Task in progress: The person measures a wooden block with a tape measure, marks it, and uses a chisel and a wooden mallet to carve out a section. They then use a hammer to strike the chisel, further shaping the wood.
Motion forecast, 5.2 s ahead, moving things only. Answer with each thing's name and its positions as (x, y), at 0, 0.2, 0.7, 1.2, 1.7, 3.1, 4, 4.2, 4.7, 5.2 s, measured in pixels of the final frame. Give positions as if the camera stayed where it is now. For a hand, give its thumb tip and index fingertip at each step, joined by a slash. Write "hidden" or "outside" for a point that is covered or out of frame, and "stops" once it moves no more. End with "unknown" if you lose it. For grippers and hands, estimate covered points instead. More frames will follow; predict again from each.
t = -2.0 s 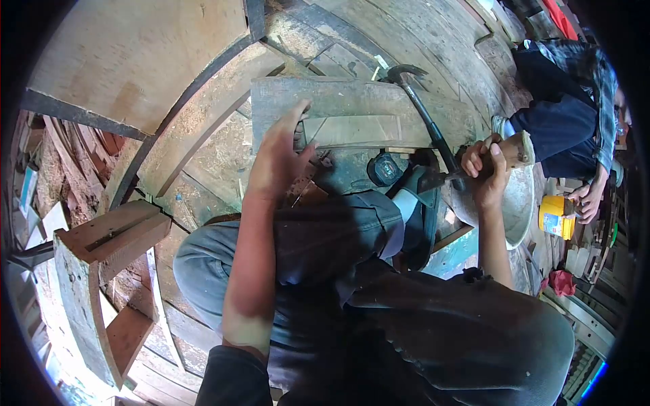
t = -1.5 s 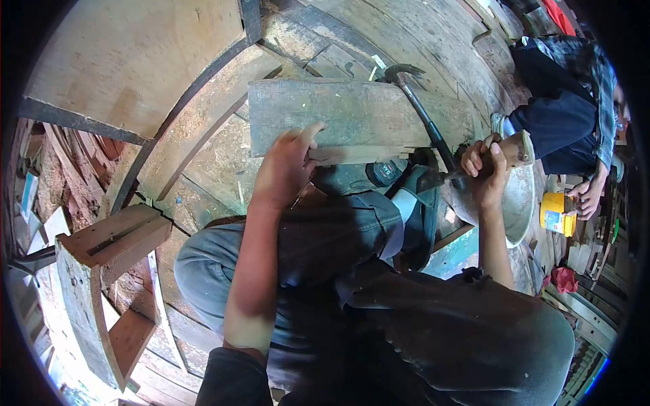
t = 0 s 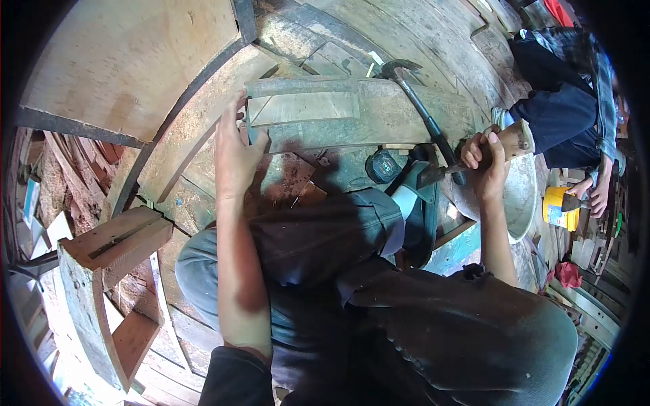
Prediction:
wooden-handled chisel: (479, 156) (478, 154) (392, 114) (388, 110) (386, 111) (378, 107) stops
black tape measure with green tape: (383, 165) (383, 165) (383, 165) (383, 165) (383, 165) (390, 173) (385, 163) (380, 148) stops
left hand: (263, 130)/(243, 92) (267, 131)/(246, 90) (263, 127)/(245, 89) (265, 126)/(246, 89) (268, 126)/(247, 90) (269, 110)/(250, 73) (242, 124)/(235, 117) (242, 125)/(233, 119) (240, 129)/(229, 112) (241, 136)/(236, 114)
right hand: (491, 133)/(482, 140) (463, 138)/(463, 154) (420, 131)/(413, 125) (402, 168)/(412, 140) (403, 173)/(411, 140) (393, 195)/(400, 155) (394, 171)/(388, 148) (386, 151)/(385, 139) stops

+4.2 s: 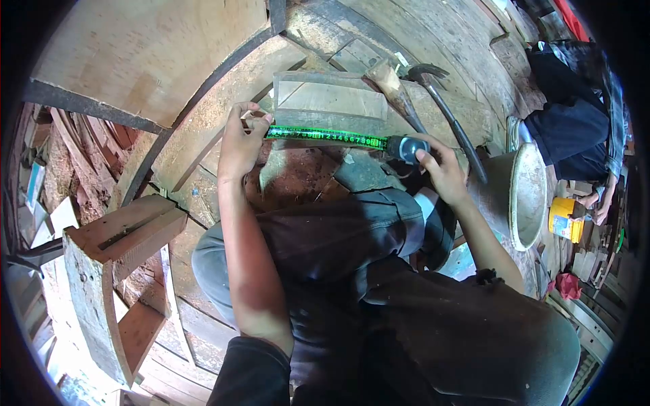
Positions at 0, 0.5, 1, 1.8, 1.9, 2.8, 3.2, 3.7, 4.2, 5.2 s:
black tape measure with green tape: (408, 150) (409, 149) (410, 149) (409, 150) (409, 150) (409, 151) (405, 149) (382, 171) (388, 167) (397, 181)
left hand: (271, 116)/(260, 109) (268, 120)/(256, 102) (269, 127)/(264, 105) (273, 122)/(267, 103) (274, 122)/(268, 102) (276, 112)/(273, 93) (304, 121)/(306, 101) (359, 185)/(372, 161) (352, 187)/(361, 162) (351, 134)/(354, 110)
right hand: (414, 153)/(412, 141) (414, 154)/(416, 139) (415, 155)/(416, 139) (413, 156)/(413, 141) (414, 156)/(413, 141) (415, 157)/(414, 143) (417, 153)/(410, 149) (405, 172)/(399, 167) (387, 186)/(401, 152) (404, 210)/(391, 161)

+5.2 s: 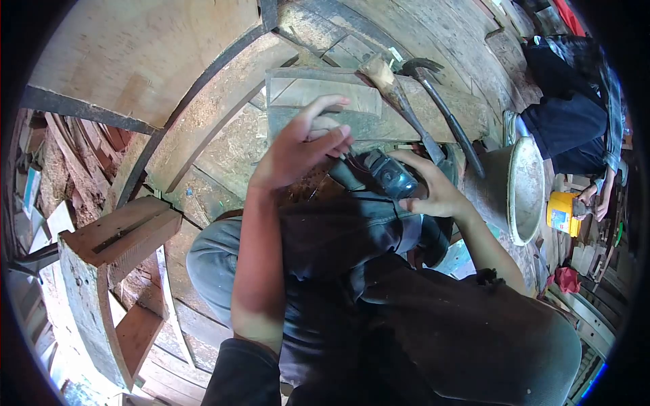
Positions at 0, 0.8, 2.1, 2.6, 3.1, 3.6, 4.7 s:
black tape measure with green tape: (392, 177) (401, 180) (414, 185) (431, 180) (416, 187) (410, 198) (408, 203)
left hand: (344, 129)/(348, 105) (360, 144)/(358, 118) (394, 158)/(400, 147) (128, 115)/(145, 106) (298, 96)/(307, 90) (403, 184)/(407, 160) (292, 133)/(290, 94)
right hand: (400, 206)/(386, 156) (392, 186)/(385, 167) (397, 209)/(404, 166) (414, 198)/(421, 169) (413, 197)/(408, 178) (428, 186)/(391, 182) (407, 171)/(385, 193)

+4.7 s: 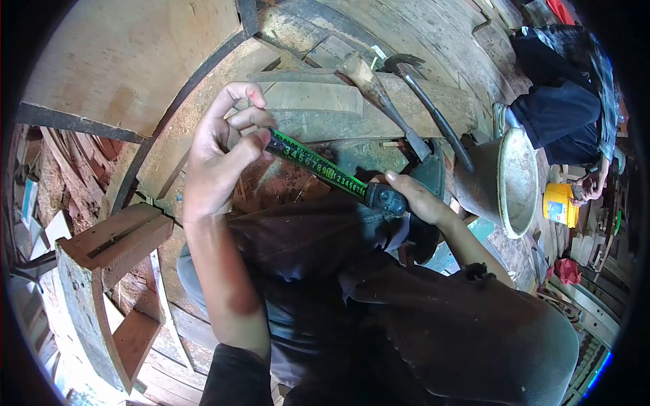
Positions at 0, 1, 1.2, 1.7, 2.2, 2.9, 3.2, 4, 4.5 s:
black tape measure with green tape: (387, 199) (392, 187) (403, 187) (404, 188) (403, 192) stops
left hand: (263, 136)/(260, 98) (216, 137)/(205, 94) (166, 138)/(157, 98) (177, 159)/(167, 107) (206, 154)/(194, 103) (224, 192)/(211, 126) (255, 231)/(263, 177) (236, 251)/(242, 193) (258, 251)/(270, 204)
right hand: (388, 167)/(368, 191) (392, 177)/(376, 176) (402, 177)/(387, 172) (399, 190)/(390, 176) (400, 175)/(390, 176) (397, 194)/(389, 177) (397, 195)/(390, 177) (396, 207)/(390, 175) (397, 207)/(391, 175)

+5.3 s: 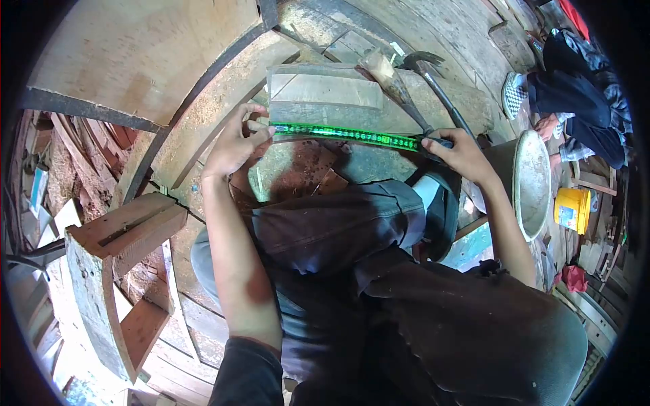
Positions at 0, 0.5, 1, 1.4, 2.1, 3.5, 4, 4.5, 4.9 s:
black tape measure with green tape: (437, 147) (427, 155) (428, 165) (409, 175) (399, 214) (404, 224) (414, 204) (429, 197) (416, 213)
left hand: (270, 130)/(264, 112) (259, 117)/(248, 96) (260, 106)/(251, 84) (390, 166)/(395, 141) (363, 78)/(359, 60) (367, 163)/(367, 141) (388, 221)/(394, 181) (398, 212)/(399, 162) (407, 230)/(420, 175)
right hand: (424, 143)/(430, 146) (411, 160)/(417, 151) (423, 166)/(423, 159) (406, 173)/(400, 168) (406, 184)/(382, 226) (388, 232)/(388, 210) (403, 229)/(401, 173) (427, 221)/(424, 166) (405, 230)/(407, 179)

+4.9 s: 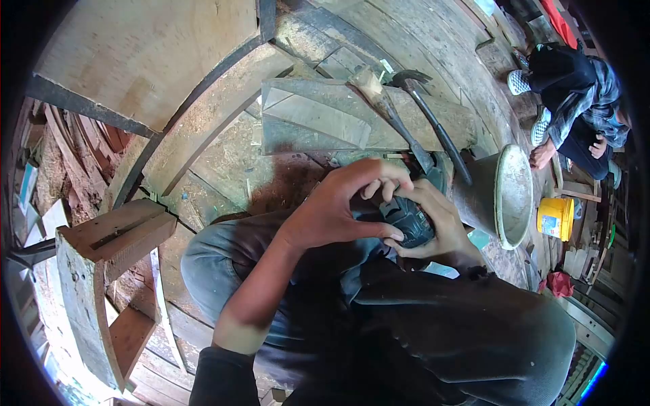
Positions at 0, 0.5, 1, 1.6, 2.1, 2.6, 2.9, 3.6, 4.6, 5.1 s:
small wooden block: (317, 117) (317, 117) (317, 117) (317, 117) (322, 122) (305, 110) (322, 124) (365, 166) (389, 155) (320, 128)
wooden-handled chisel: (390, 114) (390, 114) (390, 114) (390, 114) (388, 107) (472, 105) (547, 139) (538, 188) (438, 156) (434, 165)
black tape measure with green tape: (407, 220) (399, 206) (395, 192) (394, 167) stops
left hand: (395, 238)/(408, 188) (376, 199)/(377, 166) (338, 182)/(338, 156) (275, 127)/(263, 74) (307, 146)/(279, 78) (321, 138)/(271, 64) (328, 148)/(301, 74) (392, 172)/(384, 117) (362, 181)/(350, 110) (294, 163)/(285, 119)
right hand: (393, 239)/(395, 192) (397, 226)/(393, 174) (384, 205)/(384, 175) (410, 172)/(411, 161) (386, 114)/(394, 92) (511, 97)/(476, 50) (605, 141)/(570, 95) (576, 207)/(559, 129) (427, 133)/(427, 128) (440, 135)/(429, 126)

